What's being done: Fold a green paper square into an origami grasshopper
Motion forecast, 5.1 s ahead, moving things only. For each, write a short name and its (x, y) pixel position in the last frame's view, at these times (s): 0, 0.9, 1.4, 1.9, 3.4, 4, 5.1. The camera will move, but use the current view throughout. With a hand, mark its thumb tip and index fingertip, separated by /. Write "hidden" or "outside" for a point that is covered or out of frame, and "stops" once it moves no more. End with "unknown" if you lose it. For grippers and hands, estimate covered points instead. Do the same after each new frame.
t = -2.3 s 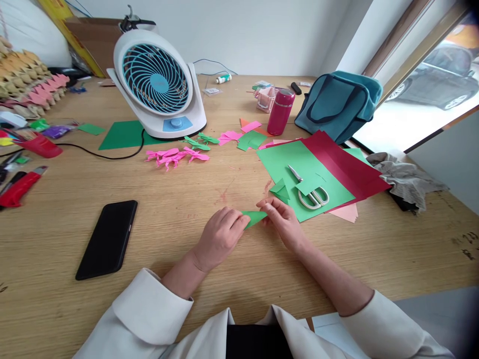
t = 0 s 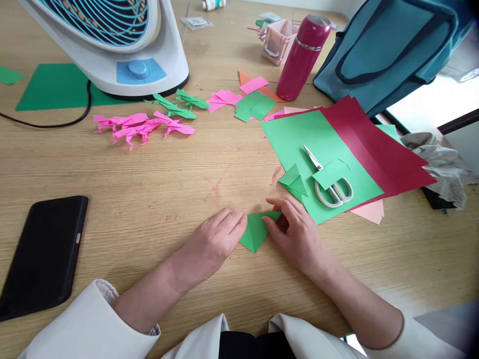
right hand: (267, 218)/(265, 204) (264, 222)/(267, 207) (256, 215)/(258, 196) (266, 217)/(265, 195) (270, 245)/(252, 241) stops

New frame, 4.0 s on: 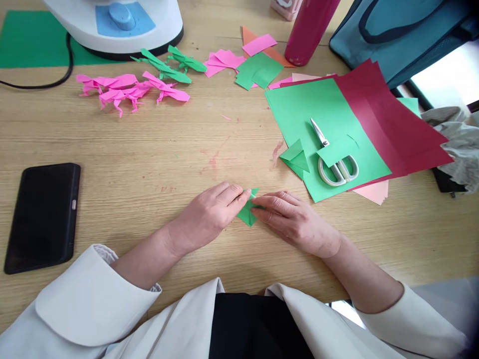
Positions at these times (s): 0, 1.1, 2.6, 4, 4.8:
left hand: (235, 202)/(252, 195) (239, 207)/(251, 195) (236, 208)/(251, 196) (229, 216)/(251, 203) (231, 215)/(251, 201)
right hand: (266, 220)/(250, 218) (264, 221)/(251, 217) (267, 227)/(249, 224) (270, 205)/(251, 198) (276, 212)/(256, 206)

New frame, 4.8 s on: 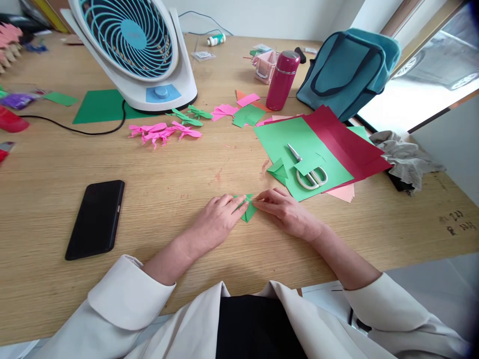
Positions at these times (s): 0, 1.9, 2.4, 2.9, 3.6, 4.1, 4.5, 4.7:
left hand: (232, 214)/(247, 204) (247, 218)/(246, 213) (243, 212)/(246, 204) (238, 204)/(230, 196) (237, 199)/(233, 200) (237, 198)/(234, 201) (233, 198)/(232, 202) (233, 198)/(231, 203)

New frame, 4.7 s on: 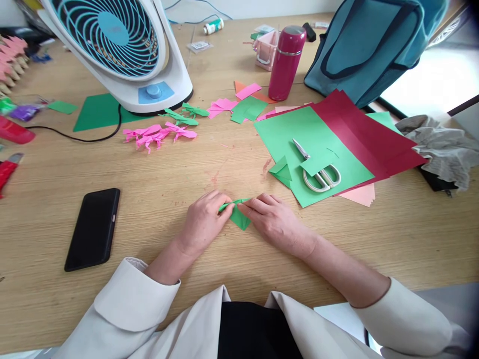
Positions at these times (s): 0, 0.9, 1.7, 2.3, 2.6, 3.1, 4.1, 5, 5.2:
left hand: (230, 204)/(229, 210) (220, 205)/(213, 213) (228, 203)/(224, 211) (228, 206)/(223, 209) (223, 205)/(223, 212) (234, 212)/(238, 208) (234, 219)/(242, 214) (230, 223)/(243, 219) (231, 224)/(243, 218)
right hand: (249, 217)/(239, 207) (249, 217)/(238, 207) (249, 216)/(239, 208) (249, 218)/(238, 208) (250, 218)/(238, 209) (254, 218)/(244, 216) (254, 218)/(246, 212) (257, 217)/(243, 211) (257, 220)/(245, 215)

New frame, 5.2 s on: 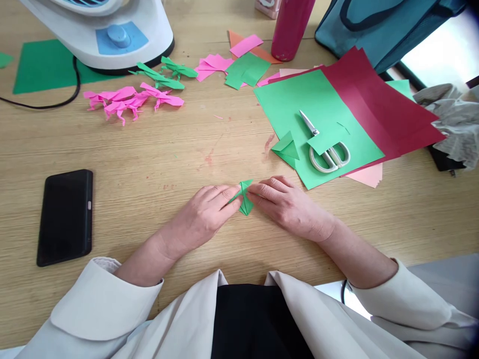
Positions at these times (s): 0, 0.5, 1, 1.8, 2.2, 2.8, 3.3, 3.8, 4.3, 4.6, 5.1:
left hand: (230, 209)/(244, 202) (231, 209)/(245, 201) (229, 209)/(245, 200) (235, 203)/(244, 190) (230, 202)/(244, 190) (231, 203)/(243, 191) (237, 202)/(245, 187) (232, 201)/(242, 188) (229, 205)/(241, 194) (223, 208)/(238, 197) (220, 219)/(233, 200)
right hand: (259, 204)/(246, 199) (259, 213)/(246, 212) (258, 217)/(242, 211) (257, 216)/(243, 210) (260, 211)/(242, 206) stops

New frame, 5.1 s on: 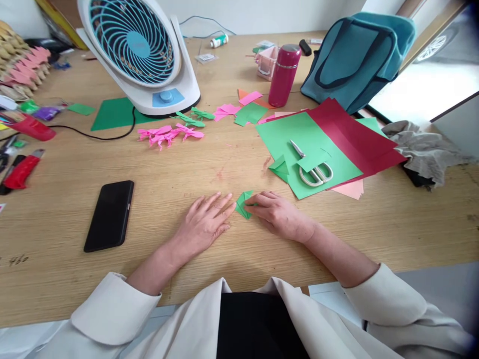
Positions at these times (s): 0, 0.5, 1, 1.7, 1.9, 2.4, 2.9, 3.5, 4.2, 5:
folded green origami paper: (244, 204) (247, 205) (251, 208) (254, 202) (255, 202) (253, 197) (255, 191) (257, 187) (251, 200) (256, 213)
left hand: (227, 222)/(238, 207) (243, 197)/(242, 196) (247, 202)/(243, 197) (255, 193)/(252, 187) (255, 193)/(253, 187) (252, 188)/(248, 188) (256, 194)/(244, 205) (251, 189)/(243, 202) (252, 190)/(241, 201) (258, 200)/(253, 200)
right hand: (256, 214)/(244, 212) (256, 215)/(249, 215) (263, 196)/(258, 199) (256, 201)/(267, 212) (252, 208)/(261, 212) (251, 210)/(262, 218) (253, 207)/(262, 214) (253, 207)/(264, 213) (250, 219)/(265, 223) (258, 194)/(259, 195)

